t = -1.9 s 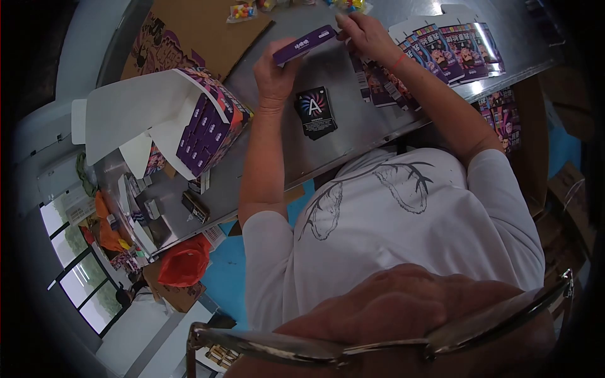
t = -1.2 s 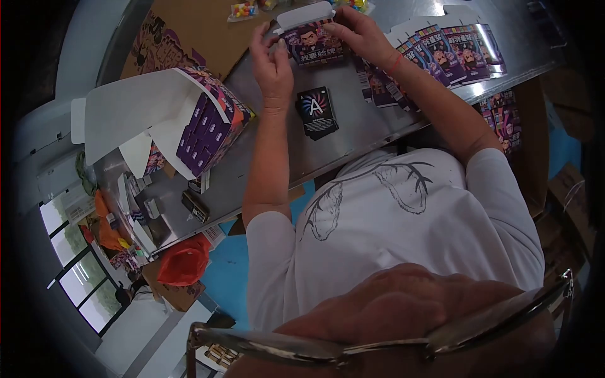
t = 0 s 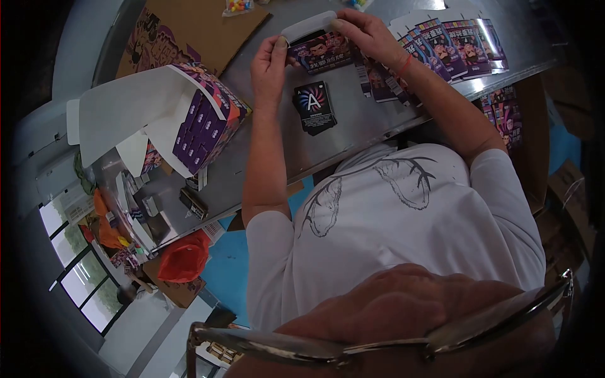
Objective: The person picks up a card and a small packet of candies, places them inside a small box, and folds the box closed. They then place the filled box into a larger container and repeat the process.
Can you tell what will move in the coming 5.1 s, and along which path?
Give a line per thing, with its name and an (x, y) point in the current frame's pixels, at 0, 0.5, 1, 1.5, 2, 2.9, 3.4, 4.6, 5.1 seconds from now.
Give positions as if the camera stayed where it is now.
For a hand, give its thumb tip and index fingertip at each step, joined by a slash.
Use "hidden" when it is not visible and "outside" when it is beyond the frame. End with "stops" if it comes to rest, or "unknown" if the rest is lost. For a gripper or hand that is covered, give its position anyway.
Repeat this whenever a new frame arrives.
small purple printed box: (320, 50) (321, 53) (322, 54) (321, 54) (323, 55) (322, 53) (322, 54) (316, 60) (333, 48)
left hand: (284, 41)/(289, 36) (290, 45)/(292, 41) (292, 48)/(293, 42) (291, 47)/(292, 40) (293, 45)/(293, 41) (297, 47)/(293, 40) (296, 48)/(294, 43) (321, 65)/(318, 49) (302, 58)/(296, 39)
right hand: (335, 24)/(330, 23) (332, 32)/(327, 27) (341, 33)/(330, 31) (329, 38)/(325, 31) (334, 40)/(330, 30) (336, 43)/(333, 31) (338, 42)/(336, 33) (339, 65)/(337, 53) (358, 47)/(366, 24)

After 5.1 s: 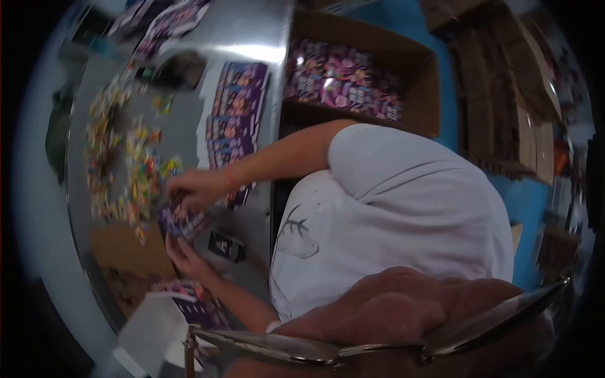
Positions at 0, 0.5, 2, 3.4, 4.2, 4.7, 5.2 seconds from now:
small purple printed box: (182, 221) (186, 235) (178, 307) hidden hidden hidden hidden
black card with letter A: (225, 247) (225, 247) (225, 247) (223, 247) (224, 247) (204, 214) (184, 144)
left hand: (181, 240)/(171, 233) (230, 255)/(204, 258) (173, 316)/(169, 315) (236, 251)/(220, 253) (236, 251)/(220, 254) (206, 250)/(202, 246) (168, 164)/(154, 161)
right hand: (183, 212)/(173, 197) (184, 240)/(177, 232) (199, 244)/(196, 243) (232, 243)/(209, 252) (229, 245)/(211, 251) (198, 209)/(193, 201) (183, 138)/(185, 133)

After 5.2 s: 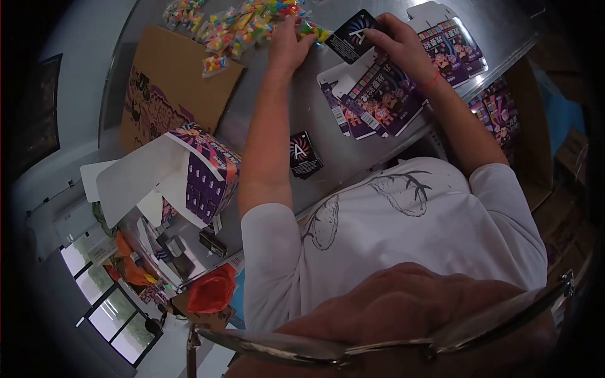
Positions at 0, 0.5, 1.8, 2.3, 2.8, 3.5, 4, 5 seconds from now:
small purple printed box: (383, 93) (383, 93) (361, 101) (362, 99) (369, 101) (376, 112) (367, 108) (340, 95)
black card with letter A: (354, 36) (337, 35) (391, 71) (391, 69) (399, 60) (370, 66) hidden hidden
left hand: (309, 31)/(296, 16) (314, 48)/(314, 30) (358, 104)/(338, 69) (354, 103)/(342, 67) (357, 95)/(350, 77) (364, 80)/(362, 73) (354, 72)/(349, 69) (330, 81)/(329, 71)
right hand: (365, 33)/(367, 30) (357, 33)/(358, 28) (381, 66)/(381, 53) (382, 65)/(384, 56) (390, 57)/(389, 48) (369, 74)/(366, 61) (365, 80)/(366, 73) (358, 75)/(351, 77)

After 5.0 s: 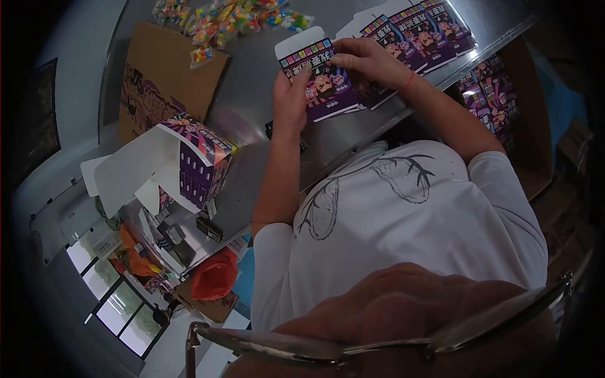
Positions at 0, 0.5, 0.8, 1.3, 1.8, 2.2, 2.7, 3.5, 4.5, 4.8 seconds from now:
small purple printed box: (319, 78) (256, 60) (268, 71) (266, 76) (267, 79) (268, 77) (270, 73) (272, 75) (275, 80) (274, 81)
left hand: (305, 65)/(306, 55) (252, 69)/(249, 58) (267, 81)/(265, 73) (237, 77)/(245, 68) (242, 78)/(240, 73) (248, 80)/(244, 74) (273, 81)/(265, 75) (240, 84)/(229, 73) (246, 86)/(241, 80) (244, 85)/(241, 79)
right hand: (333, 57)/(329, 59) (278, 53)/(271, 34) (288, 65)/(280, 48) (283, 64)/(280, 53) (269, 59)/(268, 52) (277, 61)/(273, 55) (284, 67)/(276, 60) (276, 57)/(272, 49) (276, 61)/(274, 52) (281, 63)/(277, 53)

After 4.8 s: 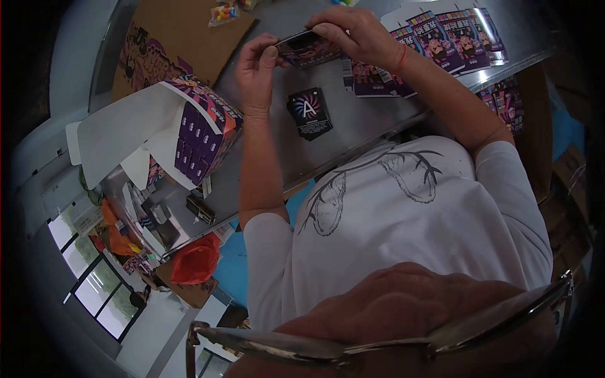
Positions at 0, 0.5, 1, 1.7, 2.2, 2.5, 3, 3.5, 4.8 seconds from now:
small purple printed box: (309, 49) (309, 49) (309, 54) (185, 146) hidden hidden hidden hidden hidden
black card with letter A: (309, 111) (309, 111) (309, 111) (309, 111) (309, 111) (312, 109) (308, 107) (306, 107) (346, 78)
left hand: (275, 47)/(271, 40) (285, 51)/(279, 44) (296, 58)/(290, 41) (178, 146)/(176, 139) (286, 119)/(272, 106) (315, 115)/(290, 94) (318, 116)/(292, 98) (318, 115)/(292, 98) (307, 99)/(303, 92)
right hand: (319, 32)/(317, 21) (327, 42)/(321, 29) (324, 45)/(313, 34) (314, 74)/(305, 69) (317, 85)/(312, 76) (319, 97)/(314, 88) (331, 111)/(310, 96) (331, 113)/(309, 98) (347, 72)/(346, 61)

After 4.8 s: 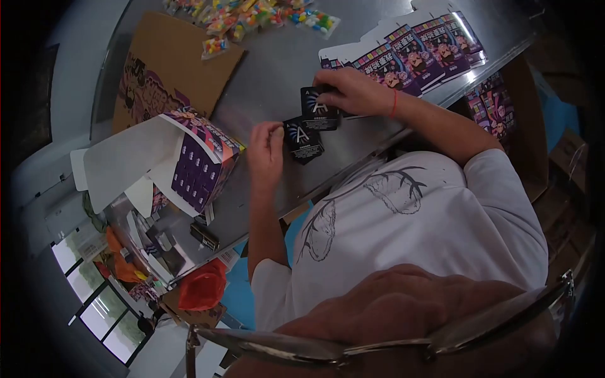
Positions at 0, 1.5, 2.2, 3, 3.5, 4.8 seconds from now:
small purple printed box: (364, 80) (364, 80) (336, 97) (317, 87) (314, 86) (322, 86)
black card with letter A: (320, 107) (327, 52) (351, 50) (363, 38) (356, 44) (336, 38)
left hand: (286, 131)/(283, 124) (323, 61)/(317, 47) (335, 97)/(324, 61) (314, 88)/(311, 49) (305, 91)/(302, 55) (315, 78)/(311, 56)
right hand: (321, 101)/(320, 90) (338, 56)/(341, 42) (360, 44)/(362, 30) (368, 35)/(365, 29) (353, 39)/(351, 28) (323, 48)/(318, 32)

